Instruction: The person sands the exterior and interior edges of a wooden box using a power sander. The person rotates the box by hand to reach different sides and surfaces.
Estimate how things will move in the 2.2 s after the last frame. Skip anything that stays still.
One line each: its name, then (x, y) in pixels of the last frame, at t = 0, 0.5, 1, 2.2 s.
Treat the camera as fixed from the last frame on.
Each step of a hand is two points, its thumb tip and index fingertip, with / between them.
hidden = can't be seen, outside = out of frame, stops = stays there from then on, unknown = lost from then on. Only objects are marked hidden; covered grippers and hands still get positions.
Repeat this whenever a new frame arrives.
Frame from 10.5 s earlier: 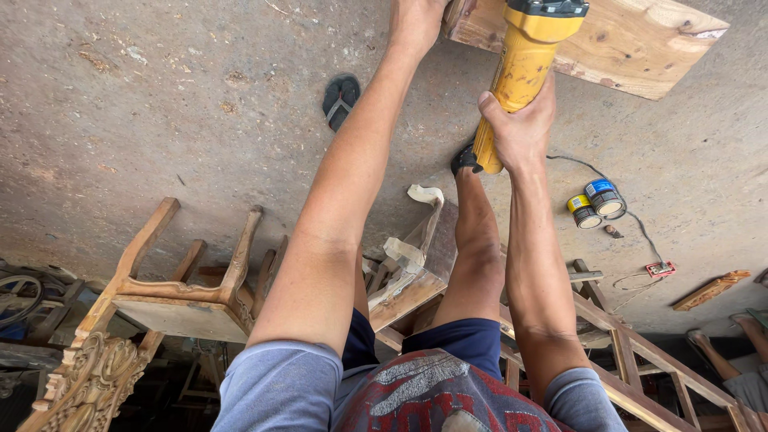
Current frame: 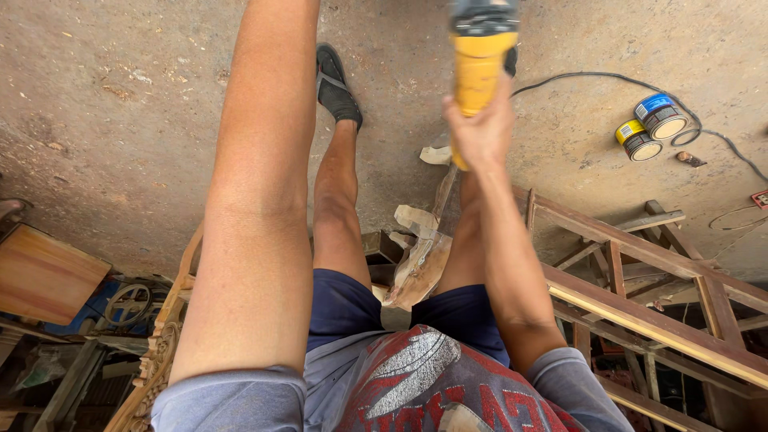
yellow power sander: (481, 66) (440, 46) (546, 33) outside
right hand: (448, 100)/(484, 73) (424, 86)/(460, 53) (504, 68)/(537, 54) (406, 39)/(442, 2)

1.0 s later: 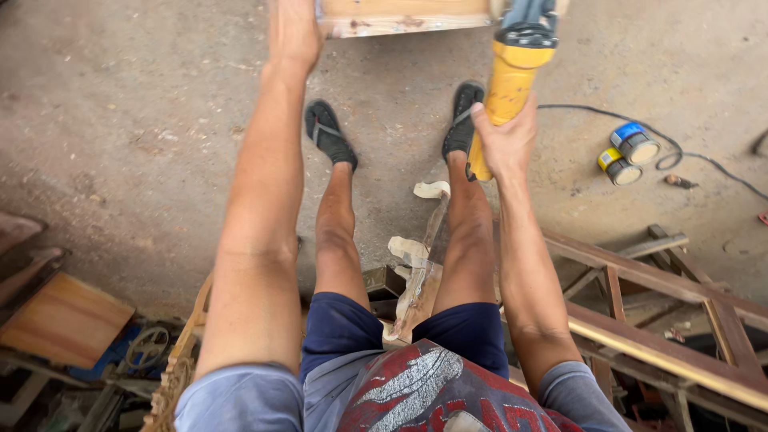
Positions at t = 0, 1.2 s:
yellow power sander: (514, 74) (407, 49)
wooden drawer box: (408, 14) (460, 15)
left hand: (332, 28)/(315, 3) (330, 23)/(325, 19)
right hand: (480, 105)/(509, 92) (391, 87)/(421, 55)

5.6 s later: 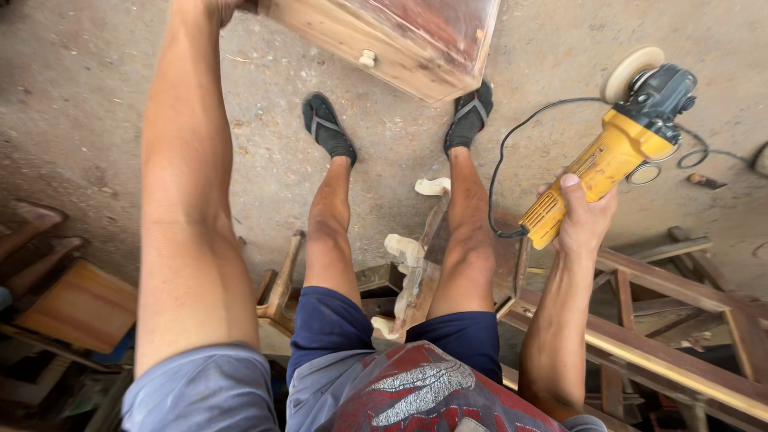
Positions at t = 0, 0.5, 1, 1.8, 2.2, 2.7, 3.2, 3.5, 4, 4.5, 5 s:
yellow power sander: (618, 146) (510, 83) (505, 97) (421, 66) (315, 52) (350, 33) (326, 39) (388, 21) (407, 14) (317, 48) (328, 50)
wooden drawer box: (394, 38) (406, 13) (354, 47) (339, 67) (306, 71) (300, 71) (292, 71) (299, 73) (297, 69) (293, 67) (301, 74)
left hand: (301, 12)/(293, 7) (316, 1)/outside (229, 4)/outside (279, 54)/(239, 21) (261, 62)/(214, 29) (240, 73)/(196, 32) (235, 79)/(190, 34) (235, 79)/(192, 35) (225, 77)/(189, 33) (228, 75)/(200, 35) (238, 77)/(206, 35)
right hand: (568, 176)/(587, 164) (462, 130)/(487, 107) (455, 149)/(493, 115) (395, 117)/(415, 85) (304, 93)/(318, 56) (336, 67)/(355, 41) (318, 76)/(335, 38) (367, 46)/(387, 21) (388, 32)/(406, 11) (306, 85)/(323, 44) (316, 82)/(332, 48)

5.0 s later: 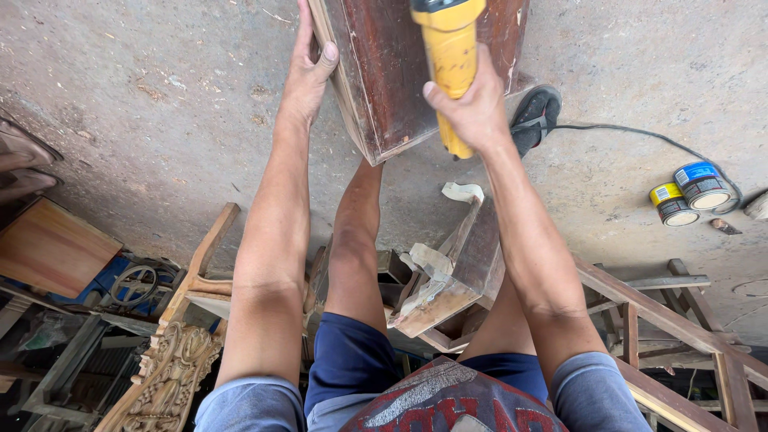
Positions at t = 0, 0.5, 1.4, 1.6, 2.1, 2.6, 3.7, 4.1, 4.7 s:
yellow power sander: (451, 54) (425, 44) (585, 155) (530, 155) (413, 128) (440, 102) (476, 93) (470, 92) (487, 70)
wooden drawer box: (398, 66) (393, 64) (400, 35) (361, 25) (314, 33) (304, 33) (303, 30) (301, 35) (297, 37)
left hand: (337, 56)/outside (349, 55)/outside outside outside outside outside outside outside outside
right hand: (428, 86)/(454, 52) (410, 84)/(434, 42) (540, 192)/(561, 166) (498, 193)/(517, 163) (402, 166)/(417, 133) (422, 138)/(436, 112) (450, 124)/(468, 101) (447, 120)/(464, 95) (463, 80)/(478, 61)

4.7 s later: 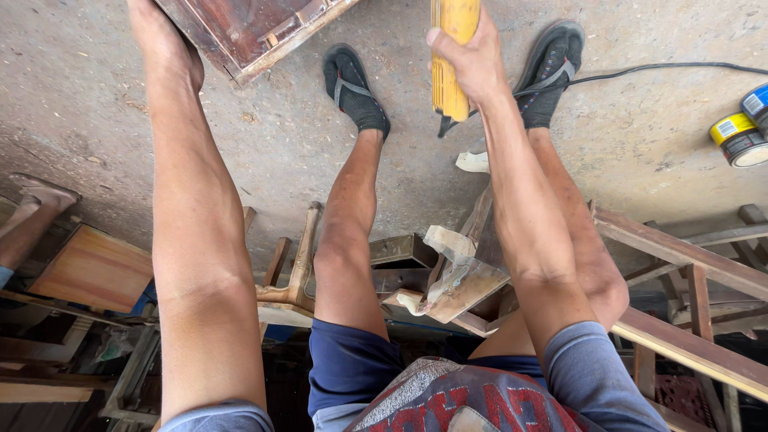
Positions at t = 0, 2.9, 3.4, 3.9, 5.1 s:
yellow power sander: (457, 22) (497, 78) (633, 106) (662, 90) outside
wooden drawer box: (250, 26) outside outside outside outside
left hand: outside outside outside outside (710, 231)/(694, 180)
right hand: (431, 38)/(446, 13) (462, 133)/(480, 95) (579, 154)/(595, 124) (606, 144)/(616, 117) outside

